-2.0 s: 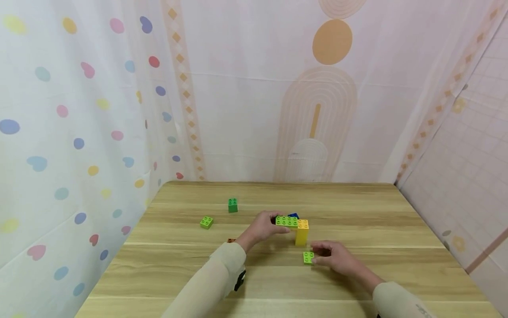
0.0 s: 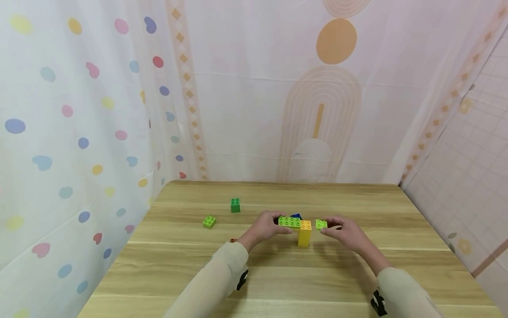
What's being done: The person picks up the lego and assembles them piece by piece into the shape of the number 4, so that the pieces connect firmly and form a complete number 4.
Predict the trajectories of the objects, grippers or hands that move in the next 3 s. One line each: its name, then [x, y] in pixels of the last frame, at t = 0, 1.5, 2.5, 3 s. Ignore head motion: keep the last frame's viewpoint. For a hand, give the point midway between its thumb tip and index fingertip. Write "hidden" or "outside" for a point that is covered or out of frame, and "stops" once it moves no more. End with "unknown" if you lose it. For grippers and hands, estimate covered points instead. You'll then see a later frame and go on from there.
small lime green square lego plate: [321, 224] [306, 223] stops
left hand: [279, 226] [280, 225] [279, 225] [271, 209]
right hand: [308, 224] [291, 223] stops

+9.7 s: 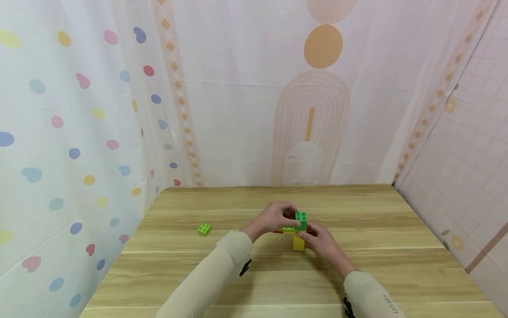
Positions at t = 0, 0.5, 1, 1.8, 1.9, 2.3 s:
left hand: [288, 220] [289, 221] [288, 220] [288, 220] [288, 221] [277, 202]

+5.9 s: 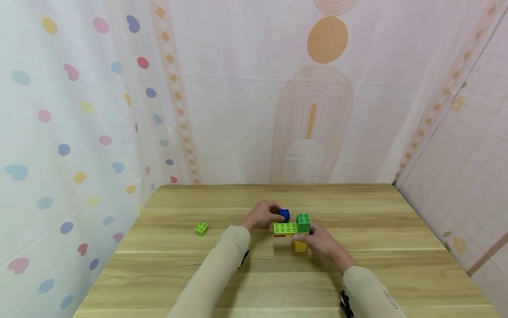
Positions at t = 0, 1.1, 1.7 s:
blue square lego brick: [284, 216] [272, 205] [271, 209]
left hand: [271, 214] [259, 203] [257, 207]

